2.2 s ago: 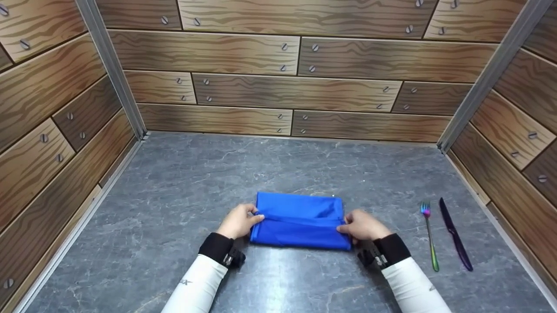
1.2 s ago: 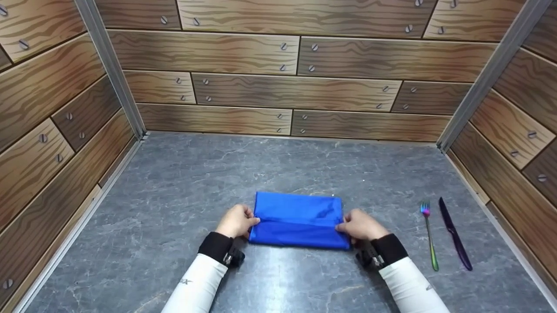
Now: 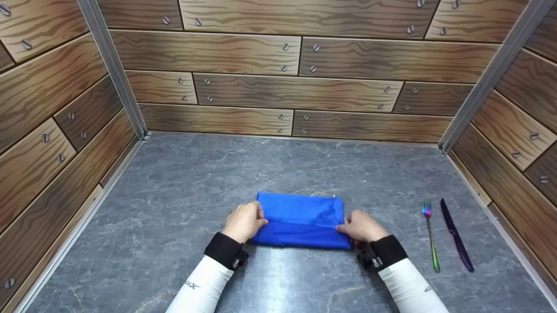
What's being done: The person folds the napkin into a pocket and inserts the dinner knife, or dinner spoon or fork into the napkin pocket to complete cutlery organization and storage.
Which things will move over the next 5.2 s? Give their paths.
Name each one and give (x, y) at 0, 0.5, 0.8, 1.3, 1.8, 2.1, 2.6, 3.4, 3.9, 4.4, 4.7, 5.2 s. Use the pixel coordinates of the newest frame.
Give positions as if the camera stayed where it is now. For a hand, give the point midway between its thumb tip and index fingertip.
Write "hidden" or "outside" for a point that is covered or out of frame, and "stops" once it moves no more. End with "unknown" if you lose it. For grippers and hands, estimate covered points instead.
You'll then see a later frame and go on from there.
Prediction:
blue cloth napkin: (300, 221) (300, 222) (300, 222) (300, 222) (300, 222) (300, 222) (300, 222) (300, 223) (300, 223) (296, 229) stops
left hand: (273, 223) (279, 234) (281, 235) (282, 238) (282, 237) (282, 237) (282, 238) (283, 236) (283, 235) (282, 230) (279, 239) (272, 208)
right hand: (348, 232) (349, 229) (332, 220) (328, 233) (327, 216) (318, 198) (316, 207) (312, 210) (314, 207) (317, 227) (317, 237) (315, 240)

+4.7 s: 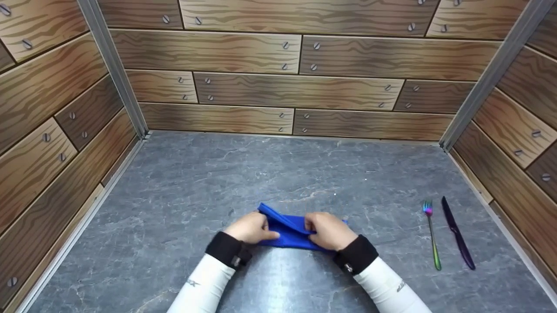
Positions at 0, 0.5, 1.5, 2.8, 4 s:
blue cloth napkin: (297, 231) (295, 231) (295, 232) (300, 236) (307, 223)
left hand: (280, 237) (273, 207) (269, 228) (277, 242) (279, 229)
right hand: (318, 236) (316, 238) (317, 240) (343, 247) (351, 239)

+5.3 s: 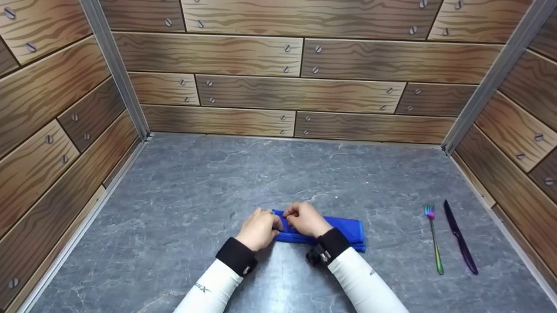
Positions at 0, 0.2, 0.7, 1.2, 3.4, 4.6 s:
left hand: (288, 233) (287, 233) (285, 223) (291, 227) (285, 218) (280, 220)
right hand: (295, 221) (295, 221) (287, 226) (296, 219) (296, 230) (297, 234)

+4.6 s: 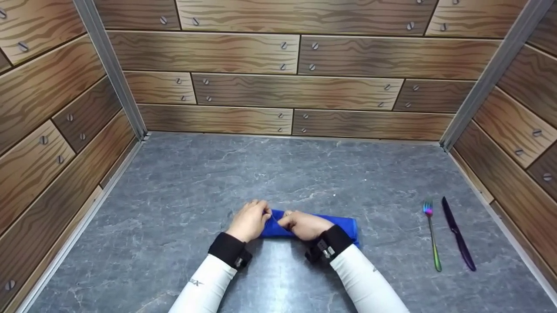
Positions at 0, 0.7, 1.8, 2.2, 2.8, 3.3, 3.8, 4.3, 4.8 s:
left hand: (277, 218) (275, 220) (280, 237) (281, 238) (281, 239) (281, 238) (283, 238) (278, 228) (279, 218)
right hand: (295, 232) (294, 233) (295, 243) (320, 241) (339, 239) (338, 247) (341, 242) (343, 233) (346, 225)

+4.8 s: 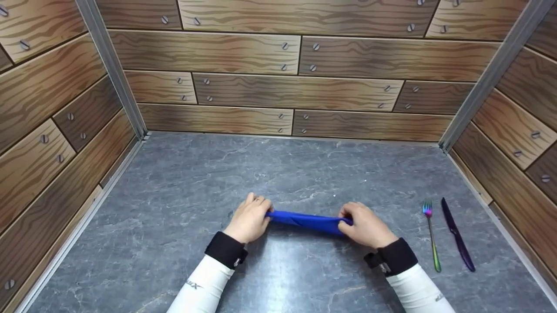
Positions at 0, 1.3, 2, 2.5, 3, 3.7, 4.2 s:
left hand: (280, 218) (280, 217) (287, 230) (286, 232) (281, 229) (297, 244) (316, 258)
right hand: (346, 225) (350, 215) (336, 213) (344, 209) (343, 219) (329, 205) (311, 197)

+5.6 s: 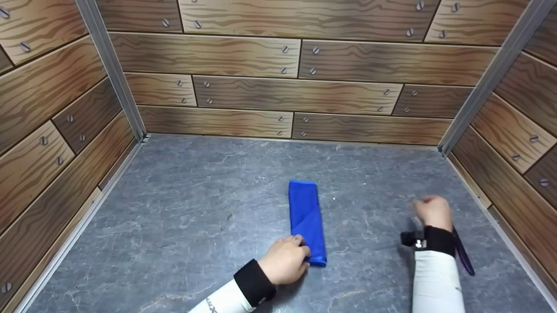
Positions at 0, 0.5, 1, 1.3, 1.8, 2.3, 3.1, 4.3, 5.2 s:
iridescent metal fork: (430, 237) (429, 233) (429, 233) (428, 233) (429, 229) (418, 219) (348, 209) (308, 219) (307, 185)
left hand: (315, 262) (314, 263) (314, 263) (314, 263) (314, 263) (314, 263) (317, 250) (317, 235) (310, 263)
right hand: (421, 204) (437, 226) (437, 226) (436, 226) (433, 224) (421, 210) (353, 191) (322, 182) (323, 157)

